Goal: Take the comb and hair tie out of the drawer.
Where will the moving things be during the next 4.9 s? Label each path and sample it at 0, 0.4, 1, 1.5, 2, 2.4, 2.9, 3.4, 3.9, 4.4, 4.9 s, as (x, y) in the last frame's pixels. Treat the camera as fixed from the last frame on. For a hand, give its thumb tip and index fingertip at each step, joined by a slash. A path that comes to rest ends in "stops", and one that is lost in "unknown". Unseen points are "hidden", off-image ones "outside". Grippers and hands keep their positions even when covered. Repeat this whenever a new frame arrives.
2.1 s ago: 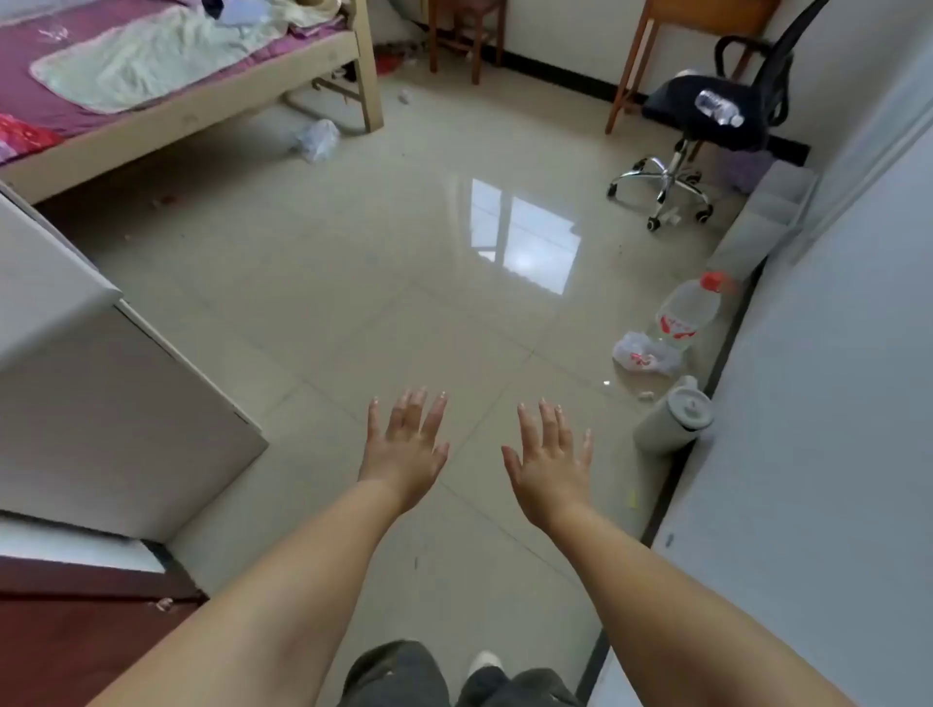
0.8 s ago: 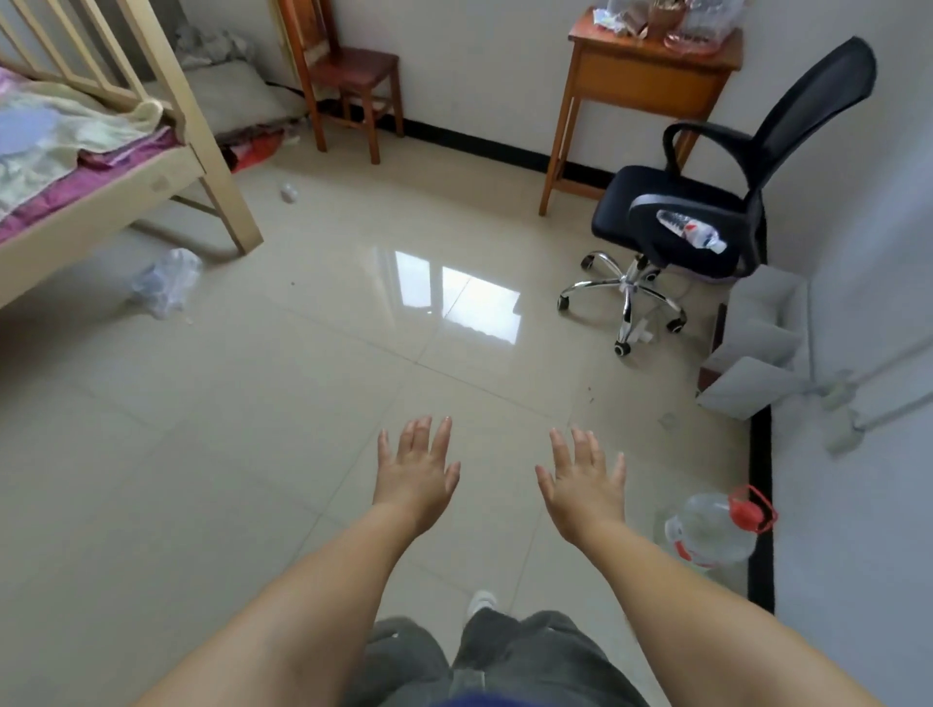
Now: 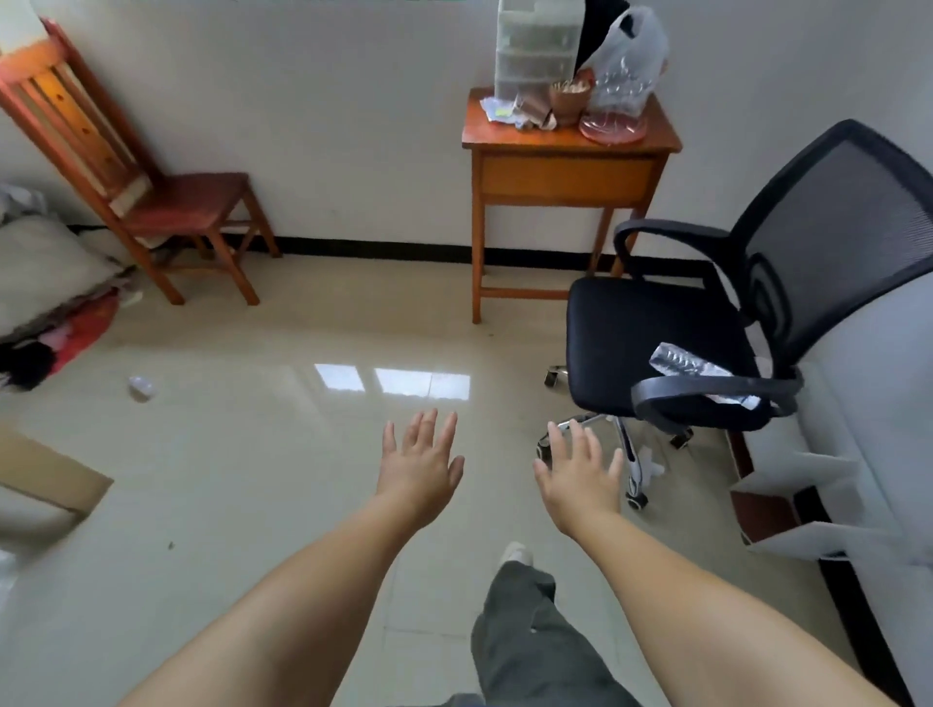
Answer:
translucent plastic drawer: (538, 39) (538, 39) (538, 39) (539, 44) (538, 52) (539, 65) stops
pair of teal combs: hidden hidden hidden hidden (533, 30) (533, 30) (534, 55) (536, 48) (535, 33) stops
beige scrunchie hair tie: hidden hidden hidden hidden (520, 35) (520, 35) (520, 35) (529, 39) (516, 5) (529, 39) (531, 51)
left hand: (457, 451)/(448, 407) (465, 258)/(455, 234) (469, 100)/(468, 84) (500, 24)/(505, 22) (502, 21)/(507, 23) (501, 23)/(503, 11) (516, 53)/(515, 55) (522, 53)/(521, 56) (506, 22)/(508, 21) (518, 54)/(518, 58) (520, 69)/(517, 73)
right hand: (540, 458)/(555, 422) (537, 254)/(547, 233) (519, 102)/(528, 102) (536, 53)/(532, 48) (535, 67)/(533, 58) (528, 66)/(522, 64) (539, 59)/(547, 52) (543, 50)/(545, 49) (546, 36)/(546, 39) (557, 36)/(556, 40) (555, 40)/(555, 43)

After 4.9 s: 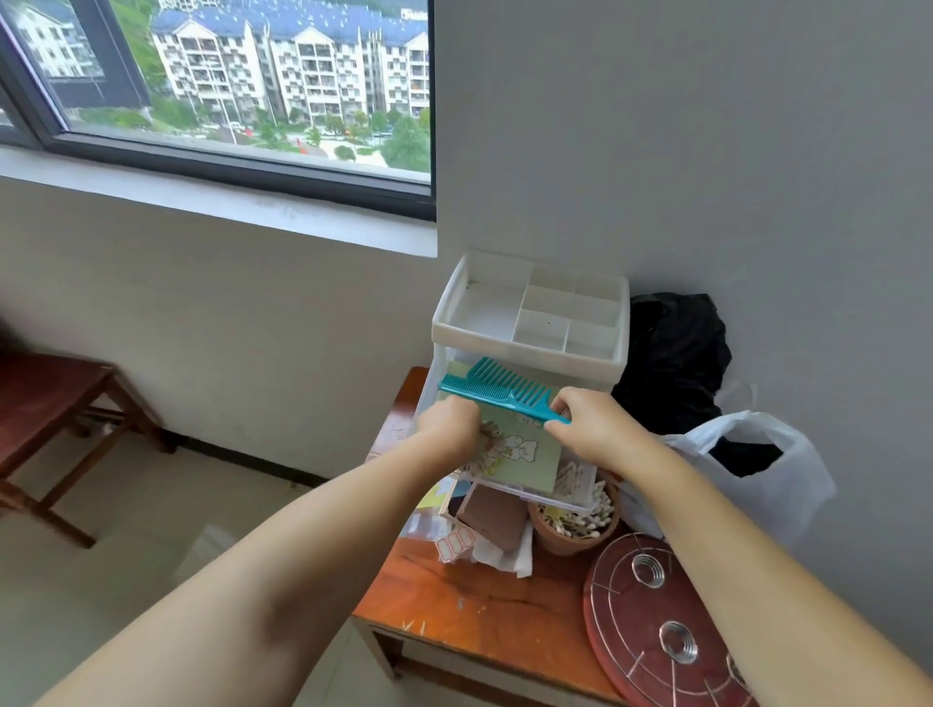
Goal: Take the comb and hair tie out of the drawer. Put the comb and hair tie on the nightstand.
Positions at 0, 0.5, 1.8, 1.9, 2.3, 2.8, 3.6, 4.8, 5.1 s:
pair of teal combs: (510, 392) (513, 399) outside outside hidden hidden hidden hidden hidden
beige scrunchie hair tie: (483, 445) (489, 446) outside hidden hidden hidden hidden hidden hidden
left hand: (471, 430)/(468, 428) (465, 431)/(467, 426) outside unknown
right hand: (547, 418)/(549, 413) (548, 427)/(552, 419) outside outside unknown

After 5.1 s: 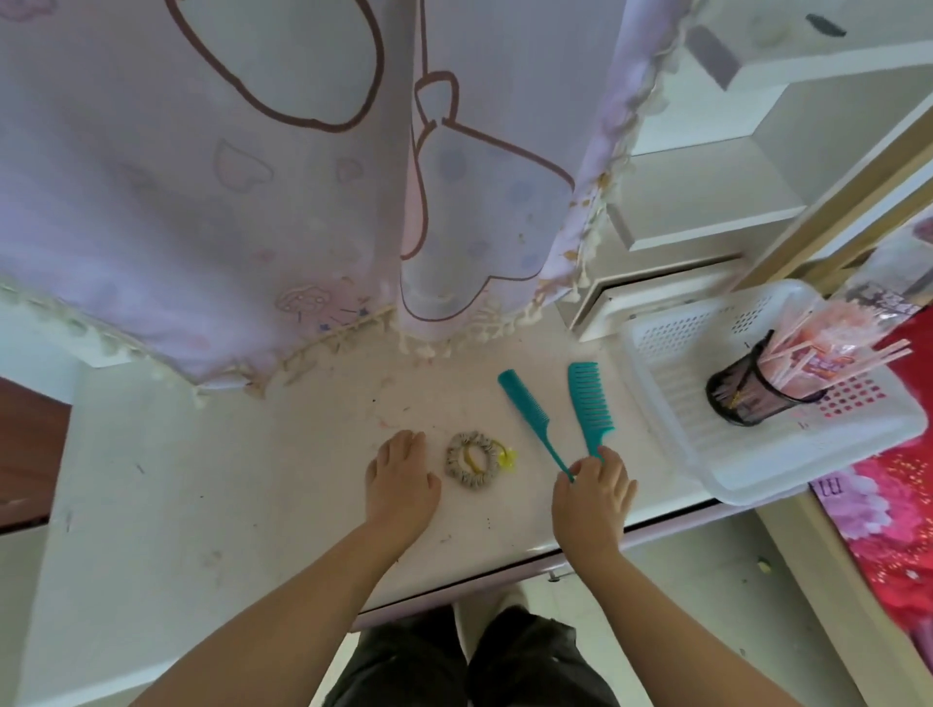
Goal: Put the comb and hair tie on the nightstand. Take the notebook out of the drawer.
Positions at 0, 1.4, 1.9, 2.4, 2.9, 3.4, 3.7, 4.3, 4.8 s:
left hand: (428, 467)/(417, 429) outside unknown

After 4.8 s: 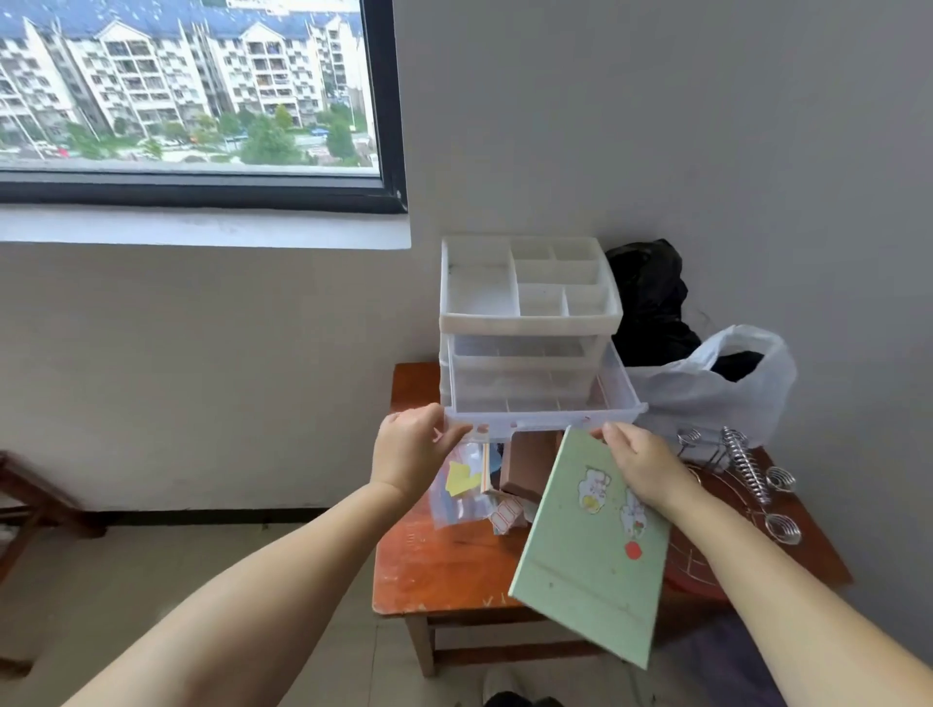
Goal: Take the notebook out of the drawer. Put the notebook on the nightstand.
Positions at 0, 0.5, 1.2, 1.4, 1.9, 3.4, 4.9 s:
translucent plastic drawer: (536, 389) (532, 356) (533, 353) (533, 353) hidden hidden hidden
green cartoon notebook: (598, 542) (582, 457) (513, 467) (401, 515) outside hidden hidden
left hand: (466, 422)/(439, 436) (458, 361)/(439, 375) (411, 400)/(424, 415) (262, 590)/(339, 578) unknown
right hand: (605, 423)/(590, 440) (585, 351)/(570, 372) (541, 363)/(539, 401) (460, 428)/(446, 472) outside unknown

